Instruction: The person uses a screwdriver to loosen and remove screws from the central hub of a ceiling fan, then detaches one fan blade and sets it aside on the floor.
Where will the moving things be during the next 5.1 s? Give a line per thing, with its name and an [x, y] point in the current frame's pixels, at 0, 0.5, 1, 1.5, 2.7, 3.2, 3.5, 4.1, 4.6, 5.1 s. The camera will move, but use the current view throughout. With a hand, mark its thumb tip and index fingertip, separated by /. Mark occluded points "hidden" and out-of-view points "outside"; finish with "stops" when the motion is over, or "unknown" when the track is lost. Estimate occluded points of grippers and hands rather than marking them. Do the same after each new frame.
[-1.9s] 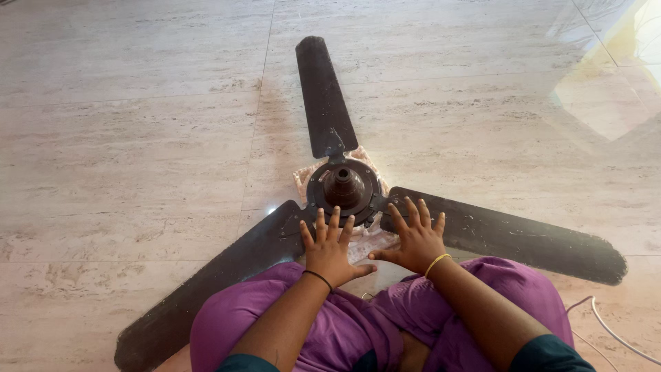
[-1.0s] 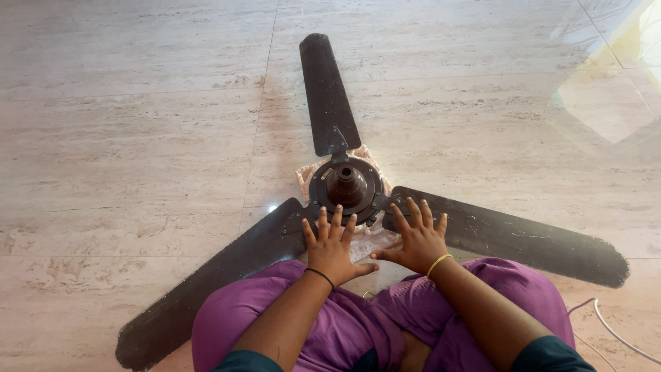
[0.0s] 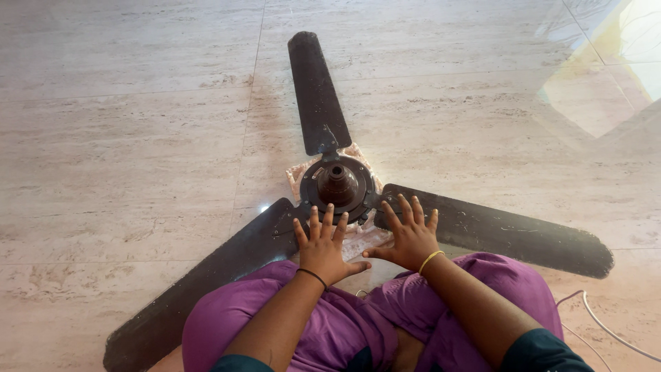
black-handled screwdriver: hidden hidden [371, 228] [366, 212] [391, 190] [375, 188] [371, 189] [365, 190] [366, 192] [356, 199]
left hand: [370, 269]/[343, 213] [372, 265]/[345, 213] [359, 260]/[341, 252] [358, 259]/[342, 238] [373, 254]/[356, 225] [375, 258]/[356, 221] [375, 260]/[356, 221] [375, 259]/[357, 221] [375, 258]/[357, 224] [364, 206]/[362, 196]
right hand: [365, 257]/[386, 204] [366, 245]/[386, 201] [368, 232]/[380, 221] [354, 214]/[358, 202] [390, 188]/[398, 177] [378, 189]/[377, 179] [366, 189]/[371, 180] [356, 193]/[366, 182] [359, 196]/[368, 187] [362, 205]/[365, 190]

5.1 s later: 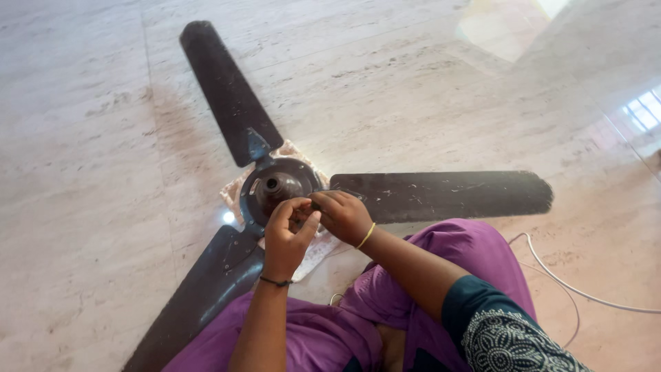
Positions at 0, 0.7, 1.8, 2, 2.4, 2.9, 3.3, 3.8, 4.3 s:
black-handled screwdriver: [307, 210] [316, 213] [320, 207] [318, 210] [315, 211] [314, 211] [308, 210] [316, 203] [306, 204]
left hand: [316, 217]/[311, 206] [327, 216]/[319, 203] [313, 201]/[313, 174] [307, 207]/[318, 185] [303, 214]/[313, 197] [307, 213]/[313, 200] [303, 213]/[300, 202] [308, 210]/[305, 195] [305, 204]/[299, 198]
right hand: [315, 212]/[313, 197] [317, 217]/[310, 202] [319, 215]/[321, 213] [319, 214]/[321, 213] [316, 216]/[315, 207] [316, 212]/[315, 201] [311, 215]/[303, 202] [313, 211]/[319, 202] [308, 210]/[303, 199]

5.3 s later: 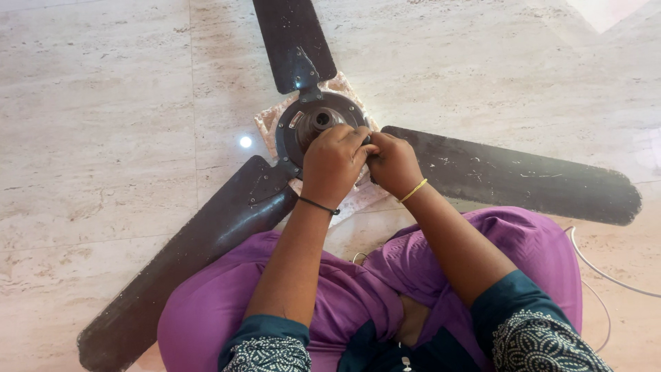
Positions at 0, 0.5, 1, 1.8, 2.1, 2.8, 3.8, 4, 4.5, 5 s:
black-handled screwdriver: [367, 142] [368, 150] [370, 151] [366, 146] [371, 156] [348, 285] [360, 307] [358, 284] [370, 268] [382, 254]
left hand: [376, 147]/[367, 132] [367, 149]/[369, 134] [372, 147]/[371, 136] [383, 147]/[371, 136] [393, 160]/[379, 149] [403, 355]/[418, 284] [348, 270]/[333, 300] [392, 238]/[363, 274] [388, 262]/[362, 283] [379, 253]/[384, 251]
right hand: [369, 148]/[373, 147] [367, 151]/[368, 147] [365, 154]/[368, 139] [358, 172]/[359, 166] [361, 185]/[357, 180] [347, 285]/[330, 265] [351, 304]/[345, 321] [342, 265]/[336, 253] [328, 272]/[325, 259] [367, 263]/[368, 238]

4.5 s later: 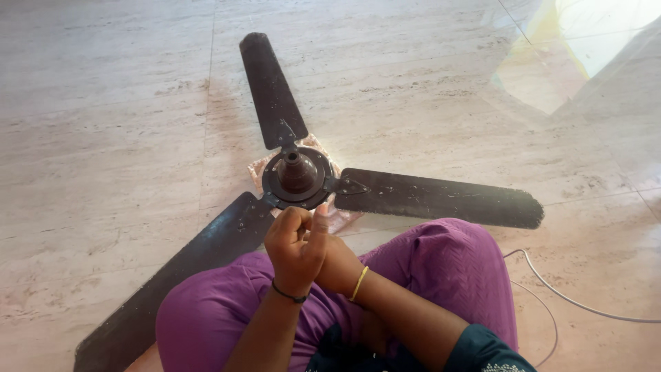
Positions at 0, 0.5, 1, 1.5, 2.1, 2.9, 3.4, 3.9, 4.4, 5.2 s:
black-handled screwdriver: [324, 240] [335, 231] [391, 165] [360, 165] [334, 172] [321, 190] [342, 167] [350, 172] [348, 175] [344, 170]
left hand: [323, 211]/[310, 228] [325, 218]/[331, 222] [313, 218]/[316, 227] [342, 216]/[368, 227] [334, 207]/[367, 217] [337, 208]/[362, 210] [335, 211]/[369, 220] stops
right hand: [301, 260]/[299, 251] [327, 245]/[327, 227] [388, 172]/[402, 133] [349, 169]/[359, 147] [323, 172]/[328, 155] [308, 180]/[313, 181] [345, 151]/[340, 156] [356, 145]/[351, 167] [351, 155]/[354, 173] [356, 141]/[358, 162]

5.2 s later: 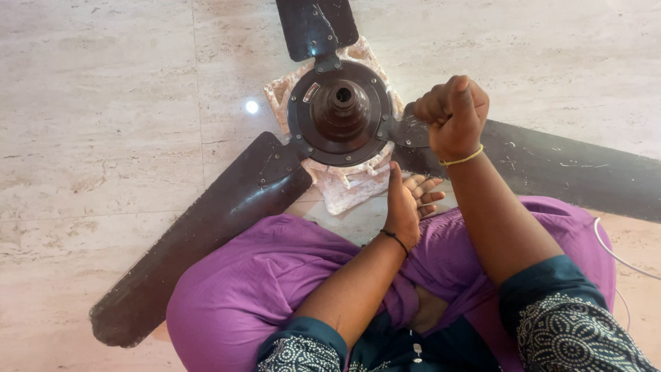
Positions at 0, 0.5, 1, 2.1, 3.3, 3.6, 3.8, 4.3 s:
black-handled screwdriver: [420, 114] [416, 108] [407, 114] [388, 127] [423, 123] [430, 122] [418, 96] [420, 76]
left hand: [389, 166]/[426, 176] [390, 168]/[434, 176] [385, 170]/[437, 176] [385, 168]/[439, 176] [398, 173]/[438, 175] [400, 169]/[442, 180] stops
right hand: [468, 81]/[456, 113] [424, 108]/[418, 97] [427, 114]/[408, 105] [406, 87]/[400, 112] [381, 137]/[387, 138] [464, 116]/[460, 134] [488, 95]/[492, 99] [421, 95]/[411, 68]

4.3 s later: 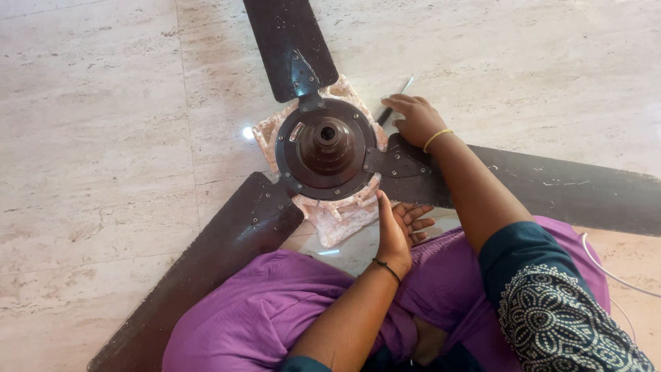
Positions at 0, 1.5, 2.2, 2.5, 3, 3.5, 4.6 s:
black-handled screwdriver: [393, 105] [357, 104] [352, 70] [395, 77] [486, 195] [465, 177] [436, 166]
left hand: [375, 194]/[420, 205] [397, 193]/[426, 208] [393, 189]/[425, 204] [393, 190]/[428, 206] [412, 196]/[429, 233] [438, 222]/[439, 236] [404, 235]/[394, 202]
right hand: [396, 122]/[385, 97] [363, 103]/[366, 90] [362, 69]/[372, 60] [398, 74]/[428, 57] [472, 187]/[489, 163] [452, 168]/[458, 153] [422, 164]/[441, 141]

